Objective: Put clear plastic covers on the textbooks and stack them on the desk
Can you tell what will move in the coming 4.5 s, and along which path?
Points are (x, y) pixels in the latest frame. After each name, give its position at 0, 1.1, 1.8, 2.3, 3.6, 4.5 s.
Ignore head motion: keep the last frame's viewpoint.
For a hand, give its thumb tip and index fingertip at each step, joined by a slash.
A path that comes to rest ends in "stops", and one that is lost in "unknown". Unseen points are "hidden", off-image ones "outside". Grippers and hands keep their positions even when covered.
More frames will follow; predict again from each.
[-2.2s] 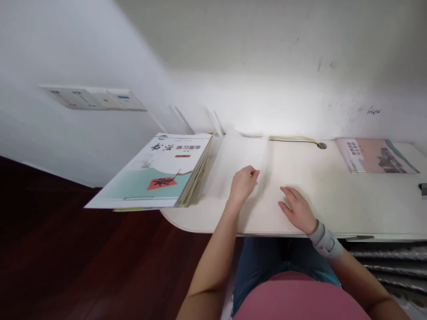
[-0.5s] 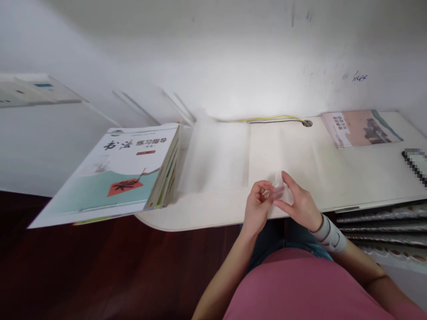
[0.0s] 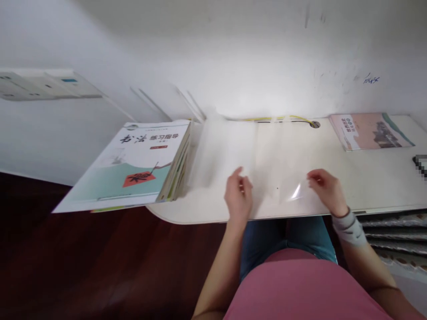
clear plastic book cover: (284, 167) (290, 172) (290, 172) (290, 172) (290, 172) (311, 163)
white and green calligraphy textbook: (137, 163) (134, 160) (109, 139) (294, 154) (267, 172) (275, 169)
left hand: (244, 181)/(242, 171) (177, 168)/(157, 159) (77, 161)/(81, 157) (250, 157)/(253, 149) (239, 180)/(239, 173) (314, 206)/(310, 176)
right hand: (314, 181)/(310, 178) (348, 186)/(347, 179) (340, 188)/(340, 181) (323, 194)/(323, 180) (322, 195)/(323, 182) (315, 186)/(315, 172)

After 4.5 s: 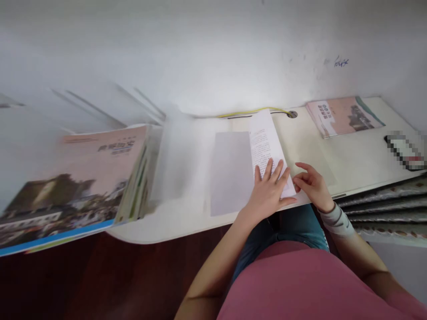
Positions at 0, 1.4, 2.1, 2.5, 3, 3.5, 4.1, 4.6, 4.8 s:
clear plastic book cover: (290, 156) (299, 154) (296, 152) (298, 151) stops
white and green calligraphy textbook: (254, 167) (262, 166) (263, 169) (263, 170) (263, 170) (264, 167) (266, 169) stops
left hand: (296, 199)/(290, 169) (310, 184)/(305, 170) (297, 161)/(287, 140) unknown
right hand: (295, 179)/(295, 165) (313, 171)/(311, 163) (308, 175)/(304, 168) (307, 175)/(304, 166) (310, 176)/(306, 167) (315, 174)/(309, 164) (318, 176)/(320, 164) stops

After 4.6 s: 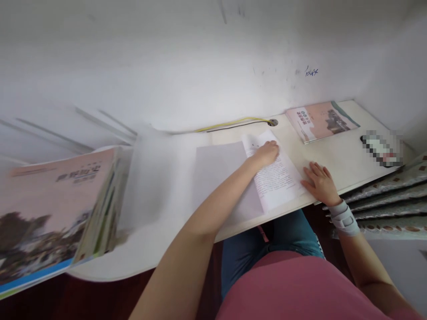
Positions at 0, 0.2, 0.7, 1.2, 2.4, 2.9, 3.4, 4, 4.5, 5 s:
clear plastic book cover: (287, 160) (284, 159) (285, 160) (285, 161) (289, 162) (293, 162) (288, 153) (288, 154) (289, 156) (274, 177)
left hand: (279, 155)/(278, 152) (280, 159)/(276, 141) (277, 153)/(275, 141) (279, 154)/(275, 140) (288, 193)/(284, 165) (287, 176)/(285, 152) (256, 165)/(251, 156) (255, 166)/(250, 156) (257, 168)/(252, 157) (258, 169)/(252, 157)
right hand: (303, 181)/(304, 169) (303, 181)/(304, 170) (302, 181)/(301, 170) (302, 181)/(301, 171) (304, 180)/(305, 167) (304, 181)/(306, 167) (274, 178)/(276, 164) (267, 192)/(272, 176) (271, 195)/(278, 177) (269, 152)/(267, 144)

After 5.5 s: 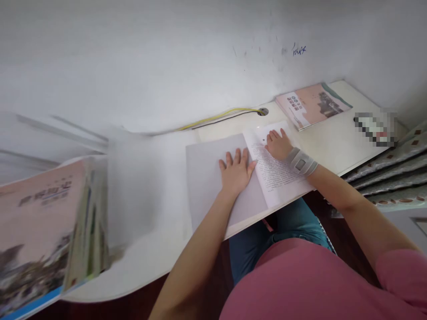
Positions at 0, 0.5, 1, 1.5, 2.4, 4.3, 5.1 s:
clear plastic book cover: (270, 167) (268, 168) (268, 165) (262, 168) (255, 170) (246, 177) (233, 178)
white and green calligraphy textbook: (254, 171) (255, 171) (255, 171) (254, 171) (260, 169) (259, 168) (288, 159)
left hand: (254, 162)/(245, 151) (255, 164)/(246, 152) (269, 166)/(257, 149) (242, 149)/(231, 139) (199, 138)/(197, 138) (193, 188)/(194, 186) (272, 176)/(260, 164)
right hand: (266, 146)/(266, 136) (273, 159)/(270, 151) (291, 145)/(290, 137) (263, 144)/(261, 137) (265, 145)/(266, 134) (257, 193)/(258, 175) (311, 146)/(301, 149)

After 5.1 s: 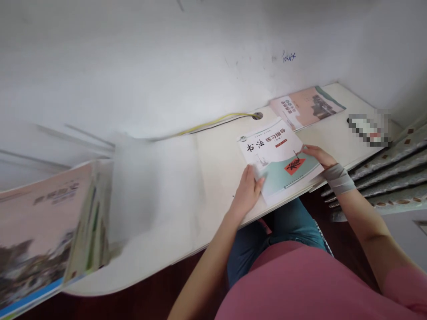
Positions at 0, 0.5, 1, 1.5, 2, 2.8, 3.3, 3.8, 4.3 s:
clear plastic book cover: (227, 182) (227, 182) (227, 182) (227, 182) (227, 182) (217, 179) (211, 183) stops
white and green calligraphy textbook: (279, 160) (277, 162) (277, 161) (271, 157) (268, 156) (268, 159) (262, 163) stops
left hand: (263, 177)/(253, 165) (263, 183)/(253, 171) (264, 183)/(253, 171) (259, 171)/(264, 176) (269, 153)/(275, 166) (225, 194)/(214, 183) (221, 194)/(208, 183) stops
right hand: (301, 147)/(293, 150) (301, 151)/(300, 142) (298, 149)/(295, 149) (269, 170)/(259, 157) (275, 167)/(269, 145) (248, 179)/(243, 163) (239, 184)/(234, 168) (232, 206)/(230, 188) (232, 206)/(227, 193)

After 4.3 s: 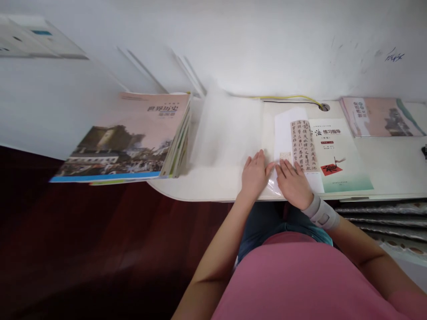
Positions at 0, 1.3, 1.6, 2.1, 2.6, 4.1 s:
clear plastic book cover: (270, 153) (270, 145) (270, 146) (270, 144) (267, 145) (263, 145)
white and green calligraphy textbook: (318, 154) (314, 160) (313, 160) (313, 160) (312, 160) (309, 160)
left hand: (272, 163)/(263, 151) (292, 170)/(286, 157) (289, 171)/(283, 158) (278, 166)/(276, 153) (282, 168)/(274, 154) (280, 170)/(269, 153)
right hand: (278, 178)/(276, 165) (283, 141)/(280, 133) (279, 146)/(276, 136) (277, 149)/(273, 138) (271, 149)/(268, 135) (272, 150)/(266, 137)

